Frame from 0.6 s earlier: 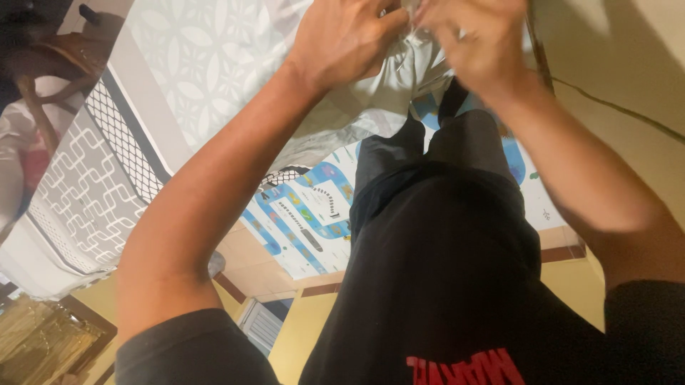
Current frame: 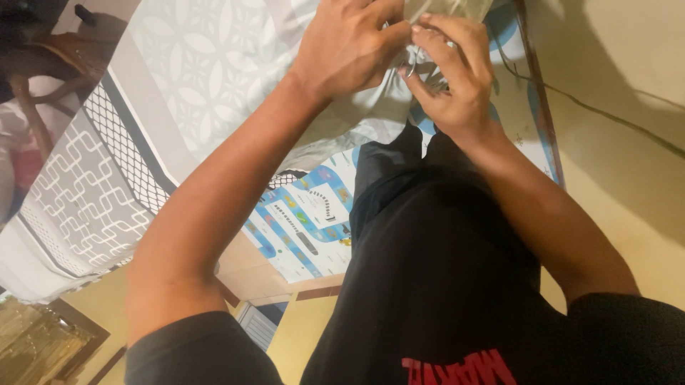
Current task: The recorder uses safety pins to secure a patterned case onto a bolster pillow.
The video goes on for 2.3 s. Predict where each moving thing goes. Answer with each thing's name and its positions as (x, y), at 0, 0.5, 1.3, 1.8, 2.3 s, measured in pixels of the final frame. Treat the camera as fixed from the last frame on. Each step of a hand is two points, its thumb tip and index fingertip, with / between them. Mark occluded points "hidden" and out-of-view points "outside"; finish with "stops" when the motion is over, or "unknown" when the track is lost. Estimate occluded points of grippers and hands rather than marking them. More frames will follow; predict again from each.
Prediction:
bolster pillow in patterned case: (209, 102) (206, 100) (210, 98) (258, 49) (295, 50)
metal safety pin: (412, 58) (404, 59) (404, 58) (408, 72) (411, 82)
left hand: (391, 46)/(397, 36) (396, 51)/(403, 36) (395, 53)/(399, 43) (302, 113)/(296, 95) (297, 141)/(284, 121)
right hand: (407, 68)/(415, 32) (408, 50)/(414, 27) (408, 52)/(417, 31) (498, 43)/(505, 20) (465, 20)/outside

